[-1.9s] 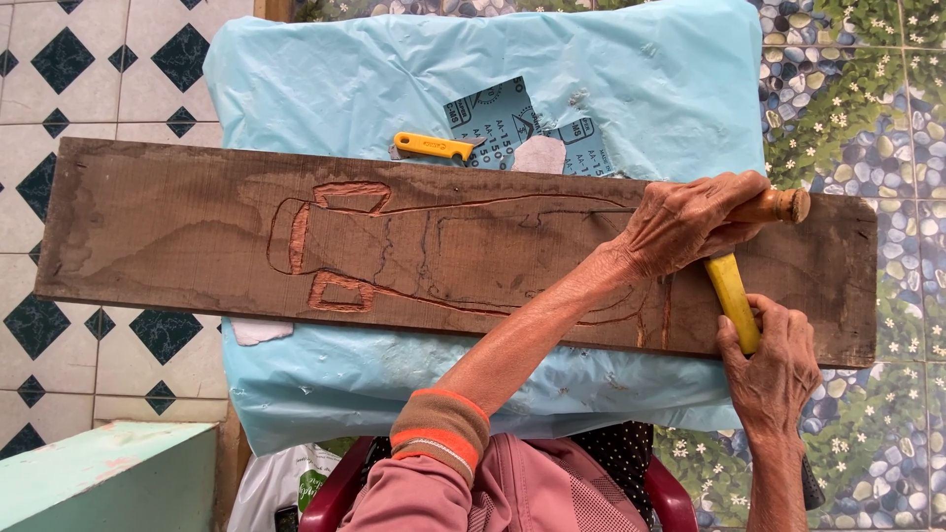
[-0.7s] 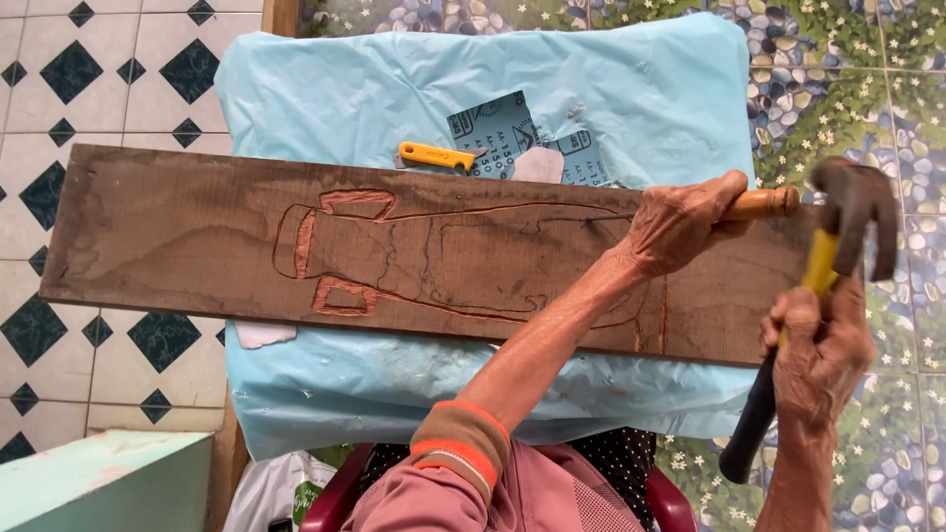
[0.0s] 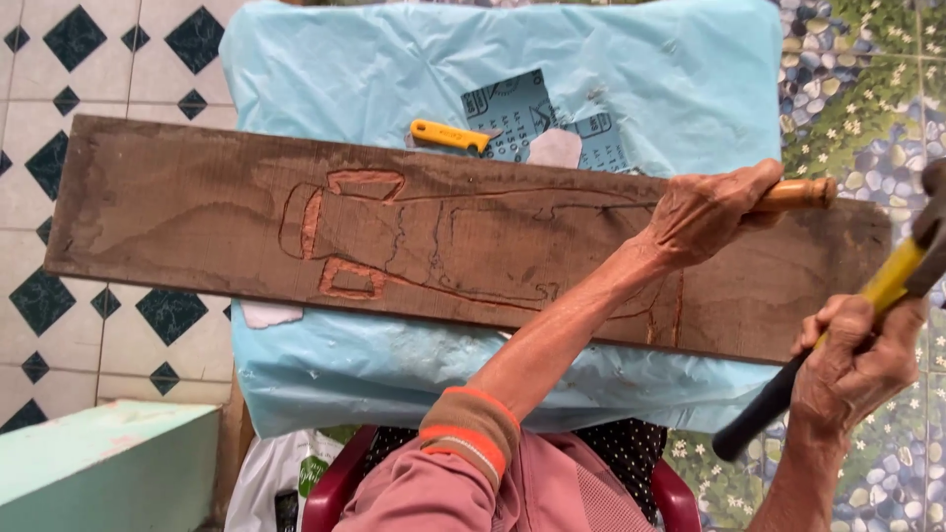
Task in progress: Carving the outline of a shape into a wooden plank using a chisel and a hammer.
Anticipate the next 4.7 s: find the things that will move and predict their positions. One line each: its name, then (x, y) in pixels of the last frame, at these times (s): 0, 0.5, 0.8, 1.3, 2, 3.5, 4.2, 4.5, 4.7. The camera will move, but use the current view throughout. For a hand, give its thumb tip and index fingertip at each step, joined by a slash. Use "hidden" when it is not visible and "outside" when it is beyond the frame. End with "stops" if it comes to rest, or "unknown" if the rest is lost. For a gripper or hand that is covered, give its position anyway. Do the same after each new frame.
claw hammer with yellow and black handle: (875, 299) (829, 298) (814, 297) (833, 298) (825, 300) (848, 334) (811, 321) (845, 324) (859, 323)
left hand: (776, 203)/(764, 186) (767, 203)/(754, 191) (767, 202)/(750, 190) (763, 198)/(748, 185) (750, 203)/(735, 192) (769, 208)/(765, 196) (764, 217)/(756, 199) stops
right hand: (857, 300)/(891, 266) (828, 292)/(861, 249) (822, 293)/(826, 269) (828, 293)/(816, 286) (818, 292)/(826, 269) (841, 334)/(872, 285) (825, 320)/(859, 279) (820, 331)/(794, 350) (845, 324)/(836, 314)

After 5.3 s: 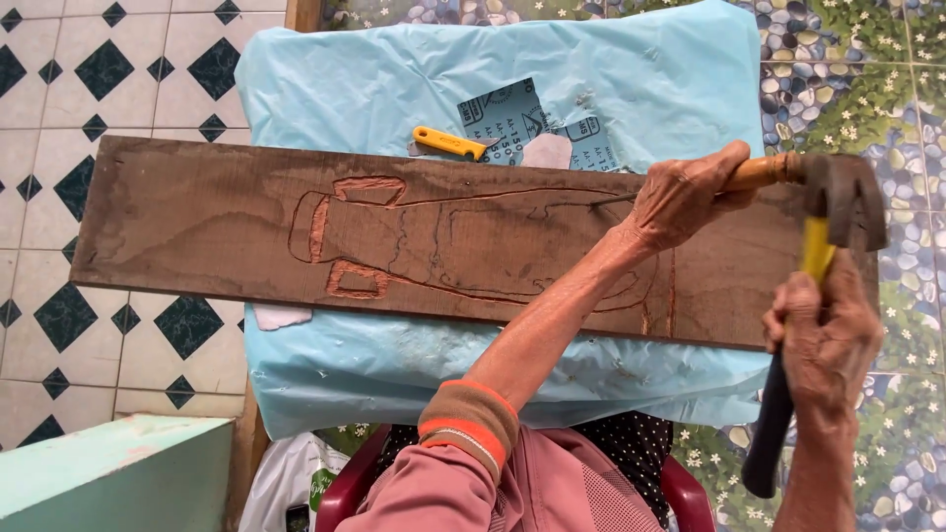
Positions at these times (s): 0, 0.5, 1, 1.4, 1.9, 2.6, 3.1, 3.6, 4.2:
claw hammer with yellow and black handle: (810, 281) (855, 278) (802, 285) (800, 280) (828, 278) (851, 297) (809, 277) (813, 277) (785, 274)
wooden-handled chisel: (701, 185) (697, 189) (701, 183) (693, 186) (693, 181) (686, 180) (683, 185) (673, 180) (663, 179)
left hand: (749, 181)/(731, 170) (747, 188)/(734, 169) (750, 183)/(734, 170) (744, 186)/(729, 169) (741, 181)/(730, 159) (731, 181)/(723, 166) (725, 188)/(713, 171) (720, 182)/(705, 168) (711, 173)/(696, 163)
right hand: (804, 270)/(808, 249) (844, 263)/(862, 239) (822, 267)/(808, 272) (806, 268)/(796, 255) (813, 263)/(823, 239) (857, 277)/(834, 305) (807, 262)/(800, 247) (798, 269)/(815, 233) (781, 258)/(769, 247)

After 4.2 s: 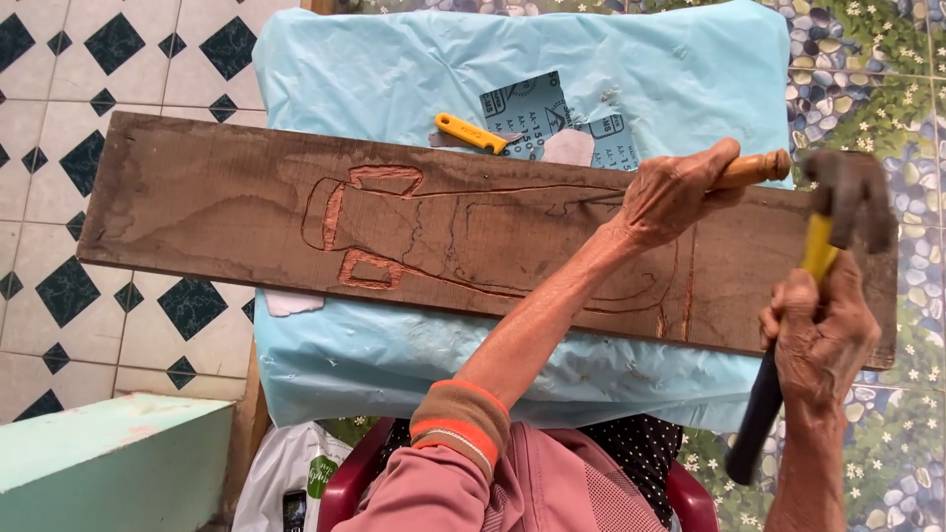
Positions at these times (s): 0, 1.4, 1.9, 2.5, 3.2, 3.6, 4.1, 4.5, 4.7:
claw hammer with yellow and black handle: (807, 284) (803, 261) (829, 253) (820, 263) (830, 261) (858, 264) (769, 270) (797, 276) (772, 281)
wooden-handled chisel: (686, 182) (672, 169) (673, 168) (674, 177) (676, 177) (676, 177) (667, 177) (661, 173) (597, 157)
left hand: (735, 177)/(721, 167) (721, 153)/(706, 144) (714, 155)/(706, 144) (717, 169)/(704, 161) (718, 167)/(710, 161) (718, 173)/(709, 162) (722, 178)/(704, 163) (708, 166)/(698, 158) (646, 143)/(635, 145)
right hand: (805, 267)/(793, 255) (797, 243)/(774, 250) (825, 242)/(866, 179) (815, 247)/(820, 214) (826, 245)/(821, 225) (850, 244)/(844, 244) (776, 255)/(765, 254) (792, 251)/(810, 208) (752, 257)/(775, 225)

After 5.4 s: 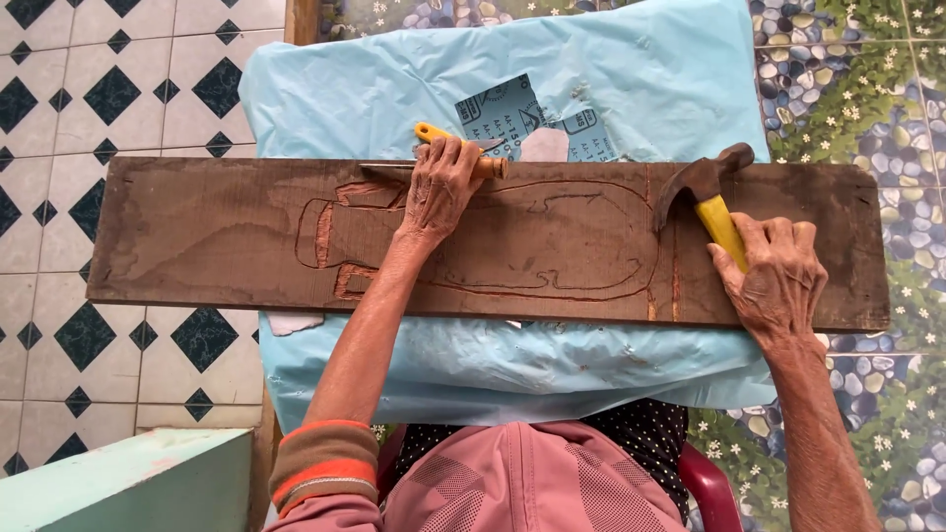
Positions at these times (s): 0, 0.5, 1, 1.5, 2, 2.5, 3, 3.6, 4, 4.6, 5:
claw hammer with yellow and black handle: (743, 272) (737, 273) (737, 273) (737, 273) (737, 273) (737, 273) (737, 273) (737, 273) (737, 273) (737, 273) (740, 297)
wooden-handled chisel: (435, 167) (435, 168) (433, 165) (434, 165) (433, 168) (435, 166) (434, 168) (432, 170) (428, 172) (429, 173) (640, 206)
long carved wooden plank: (491, 239) (491, 239) (491, 239) (491, 239) (491, 239) (491, 239) (491, 239) (491, 239) (458, 244) (464, 250) (447, 240)
left hand: (473, 162)/(471, 156) (484, 166)/(470, 165) (482, 163)/(470, 161) (481, 164)/(471, 160) (482, 169)/(469, 162) (482, 165)/(470, 160) (481, 171)/(470, 161) (480, 172)/(469, 162) (471, 167)/(466, 161) (480, 166)/(473, 159) (696, 204)/(687, 190)
right hand: (714, 246)/(736, 219) (602, 223)/(578, 194) (590, 218)/(568, 196) (571, 198)/(577, 192) (570, 197)/(582, 193) (571, 193)/(582, 191) (586, 201)/(559, 191) (670, 283)/(650, 273) (855, 278)/(883, 271) (839, 302)/(859, 282) (728, 308)/(746, 277)

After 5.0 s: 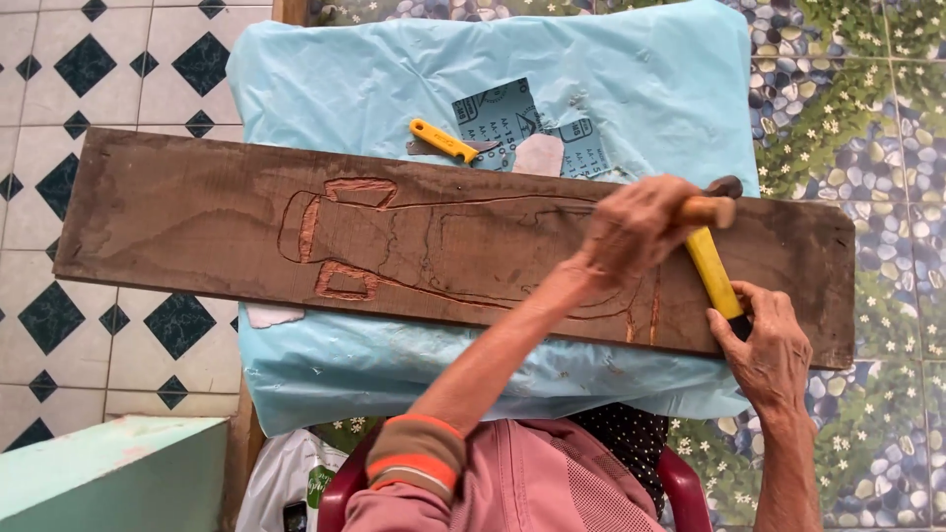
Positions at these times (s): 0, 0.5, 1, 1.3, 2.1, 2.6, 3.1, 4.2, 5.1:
claw hammer with yellow and black handle: (730, 307) (748, 321) (747, 320) (745, 319) (746, 320) (746, 320) (765, 328) (798, 335) (770, 336)
wooden-handled chisel: (641, 216) (692, 206) (690, 209) (685, 208) (685, 204) (688, 206) (680, 202) (665, 279) (652, 334)
left hand: (696, 217)/(688, 202) (755, 212)/(744, 183) (737, 201)/(752, 188) (738, 203)/(745, 189) (730, 193)/(720, 195) (733, 194)/(722, 197) (730, 200)/(715, 194) (723, 286)/(700, 299) (679, 322)/(674, 321)
right hand: (716, 317)/(735, 288) (734, 332)/(753, 304) (734, 331)/(752, 303) (733, 331)/(751, 303) (734, 331)/(752, 302) (735, 330)/(753, 303) (758, 327)/(771, 308) (786, 328)/(808, 315) (748, 328)/(773, 311)

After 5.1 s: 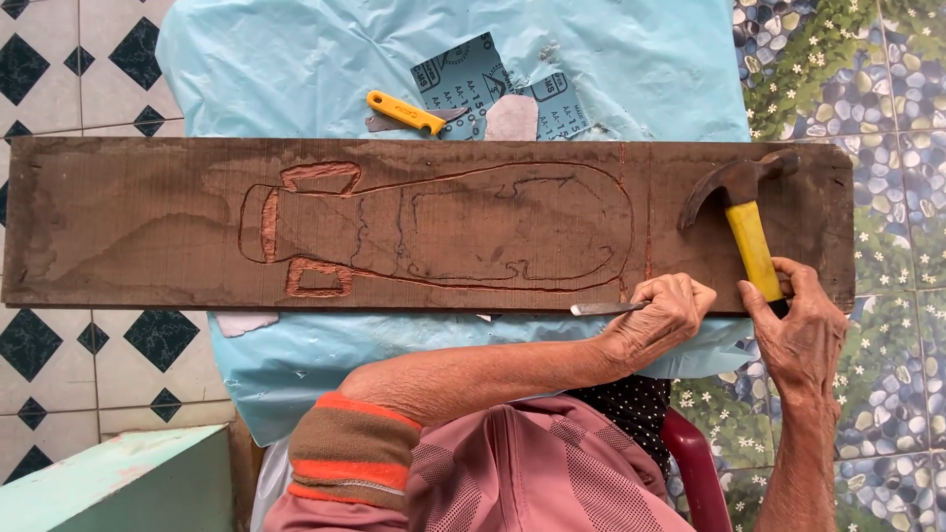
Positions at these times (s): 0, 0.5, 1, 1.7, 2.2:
claw hammer with yellow and black handle: (770, 293) (769, 292) (768, 289) (745, 275) (760, 277)
wooden-handled chisel: (647, 303) (647, 309) (561, 175) (491, 244) (627, 375)
left hand: (675, 289)/(670, 287) (667, 290)/(671, 289) (573, 138)/(586, 105) (447, 198)/(452, 193) (656, 451)/(664, 444)
right hand: (747, 285)/(772, 264) (745, 285)/(772, 264) (745, 283)/(773, 262) (723, 268)/(750, 244) (619, 310)/(574, 320)

